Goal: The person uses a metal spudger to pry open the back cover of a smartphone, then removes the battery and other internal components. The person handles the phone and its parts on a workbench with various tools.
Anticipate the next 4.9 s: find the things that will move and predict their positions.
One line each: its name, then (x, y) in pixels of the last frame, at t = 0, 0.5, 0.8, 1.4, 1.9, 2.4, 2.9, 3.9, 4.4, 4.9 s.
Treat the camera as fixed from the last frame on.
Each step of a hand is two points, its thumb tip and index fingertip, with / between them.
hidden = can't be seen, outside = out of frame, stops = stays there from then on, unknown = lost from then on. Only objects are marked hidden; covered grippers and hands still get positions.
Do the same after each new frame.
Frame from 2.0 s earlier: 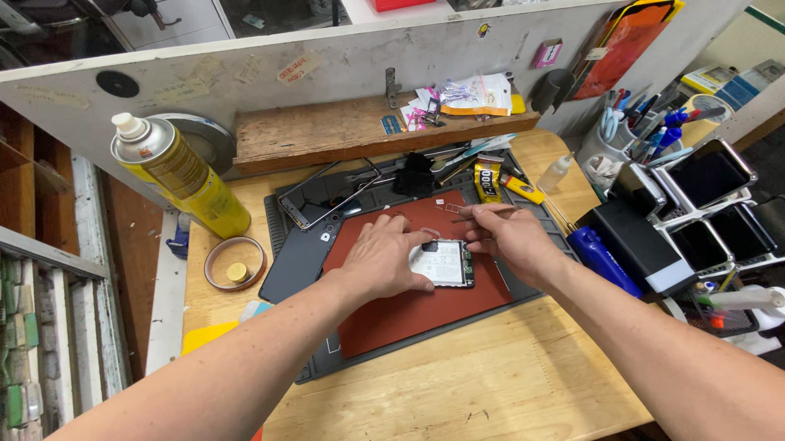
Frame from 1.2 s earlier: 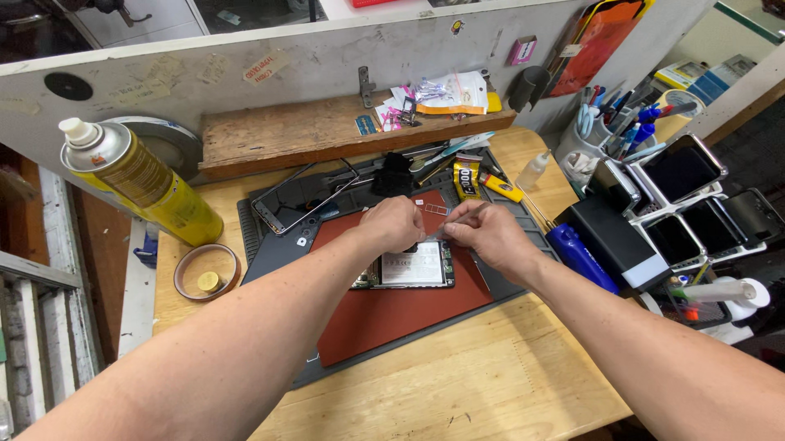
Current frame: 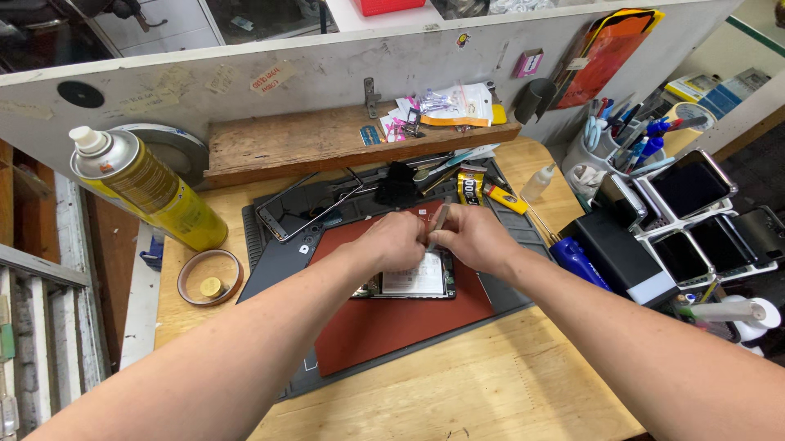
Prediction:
flat metal spudger: (438, 224) (428, 220) (425, 218) (419, 218) (432, 218) (425, 238) (445, 208) (437, 284) (440, 261) (445, 271)
left hand: (419, 251)/(427, 247) (385, 306)/(374, 262) (382, 301)/(378, 259) (383, 301)/(378, 259) (382, 300)/(378, 254) (383, 300)/(380, 253) (382, 299)/(382, 248) (371, 300)/(370, 250) (369, 302)/(369, 255) (371, 300)/(367, 256)
right hand: (432, 236)/(430, 232) (432, 232)/(436, 232) (431, 231)/(434, 231) (432, 230)/(440, 234) (434, 228)/(441, 230) (435, 227)/(438, 231) (447, 210)/(448, 214) (445, 284)/(450, 278) (439, 262)/(440, 262) (444, 274)/(440, 269)

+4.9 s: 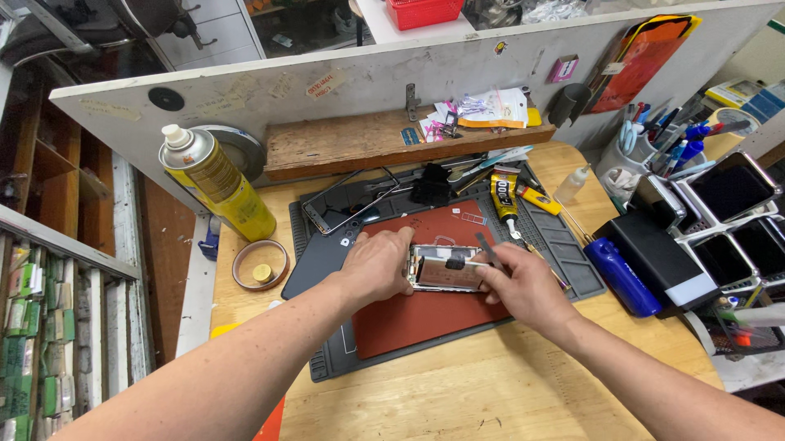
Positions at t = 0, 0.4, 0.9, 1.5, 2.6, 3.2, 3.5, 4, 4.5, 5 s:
opened smartphone body: (432, 268) (432, 268) (419, 275) (420, 275) (430, 263) (430, 262) (417, 267) (406, 275) stops
flat silver phone battery: (449, 271) (450, 306) (453, 312) (452, 310) (458, 298) (457, 294) (466, 263) (405, 233) (366, 201) (359, 139)
flat metal spudger: (491, 254) (487, 297) (440, 314) (442, 317) (505, 291) stops
left hand: (407, 294)/(404, 253) (409, 294)/(406, 255) (413, 295)/(408, 255) (412, 290)/(408, 255) (415, 288)/(410, 256) (414, 291)/(409, 261) (411, 291)/(407, 257) (393, 238)/(399, 235) (338, 190)/(359, 192) (356, 158)/(366, 161)
right hand: (479, 272)/(475, 268) (466, 306)/(471, 296) (470, 328)/(477, 288) (467, 320)/(482, 286) (470, 307)/(498, 304) (466, 298)/(492, 290) (474, 257)/(487, 250) (419, 245)/(418, 238) (393, 203)/(388, 211) (377, 145)/(372, 152)

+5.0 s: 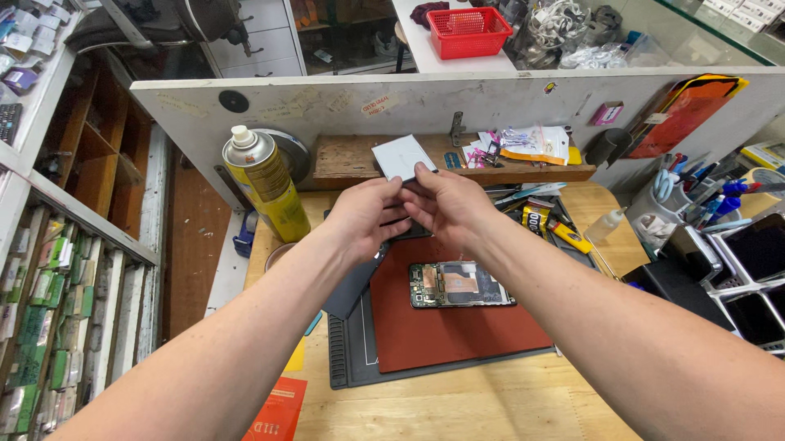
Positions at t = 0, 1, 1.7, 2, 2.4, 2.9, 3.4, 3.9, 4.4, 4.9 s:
opened smartphone body: (460, 284) (471, 287) (479, 291) (483, 293) (498, 289) (481, 286) (452, 293) (453, 288) stops
clear plastic adhesive film: (471, 281) (475, 287) (479, 298) (484, 301) (501, 297) (491, 291) (460, 292) (459, 286) stops
left hand: (398, 177)/(406, 181) (445, 275)/(453, 284) (448, 275)/(445, 275) (451, 288)/(441, 280) (440, 286)/(433, 274) (426, 258)/(433, 263) (434, 323)/(431, 258) (435, 322)/(431, 267) stops
right hand: (420, 168)/(413, 174) (447, 292)/(492, 270) (483, 287)/(495, 285) (491, 281)/(497, 281) (511, 279)/(515, 278) (484, 265)/(486, 260) (457, 273)/(458, 268) (454, 273)/(454, 257) (452, 268)/(452, 265) (454, 274)/(457, 272)

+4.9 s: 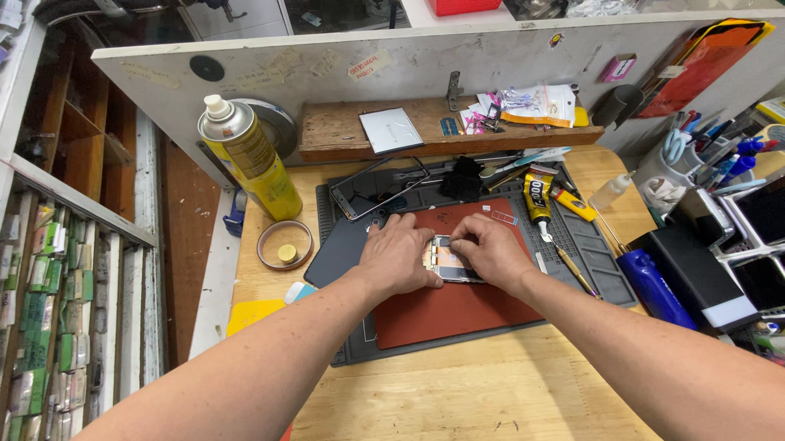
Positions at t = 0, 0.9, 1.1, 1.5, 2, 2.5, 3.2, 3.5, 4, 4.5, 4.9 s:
right hand: (454, 246)/(456, 244) (447, 243)/(451, 233) (451, 245)/(448, 236) (449, 248)/(445, 238) (449, 244)/(455, 242) (462, 249)/(465, 249) (468, 276)/(455, 253) (451, 269)/(443, 257) (457, 272)/(453, 266) (456, 274)/(458, 270) (464, 272)/(466, 270)

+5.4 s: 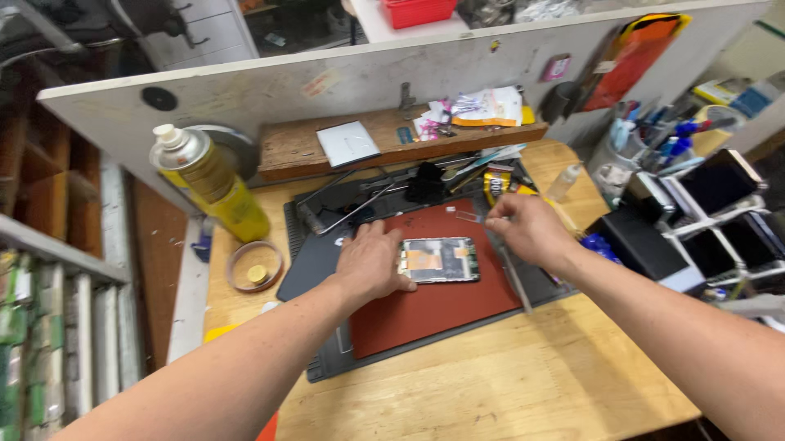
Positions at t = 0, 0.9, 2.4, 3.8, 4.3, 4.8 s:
clear plastic adhesive film: (439, 258) (422, 254) (437, 250) (455, 249) (454, 252) (453, 258)
left hand: (415, 293)/(399, 244) (415, 296)/(399, 243) (414, 296)/(397, 246) (412, 296)/(395, 245) (412, 301)/(396, 234) (443, 261)/(440, 255)
right hand: (484, 224)/(489, 222) (420, 252)/(422, 245) (436, 272)/(444, 227) (466, 261)/(463, 228) (461, 255)/(468, 247) (450, 249)/(457, 253)

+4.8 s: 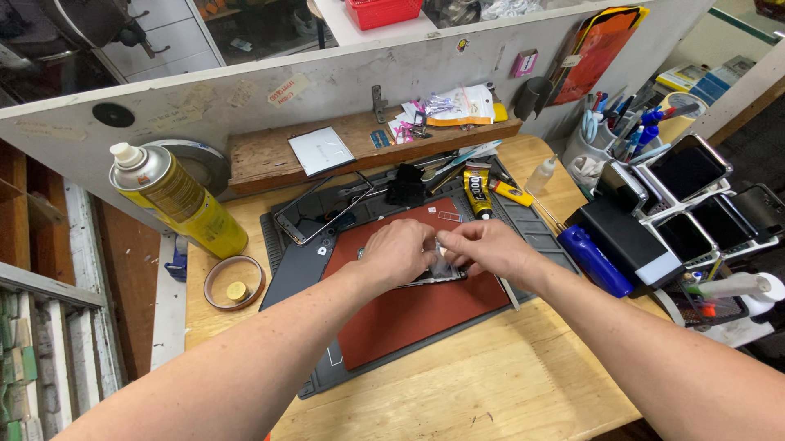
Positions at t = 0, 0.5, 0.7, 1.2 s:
left hand: (430, 260)/(427, 254) (422, 291)/(410, 237) (419, 291)/(406, 250) (417, 291)/(408, 247)
right hand: (436, 247)/(444, 251) (440, 269)/(451, 256) (440, 267)/(453, 256) (441, 260)/(450, 251)

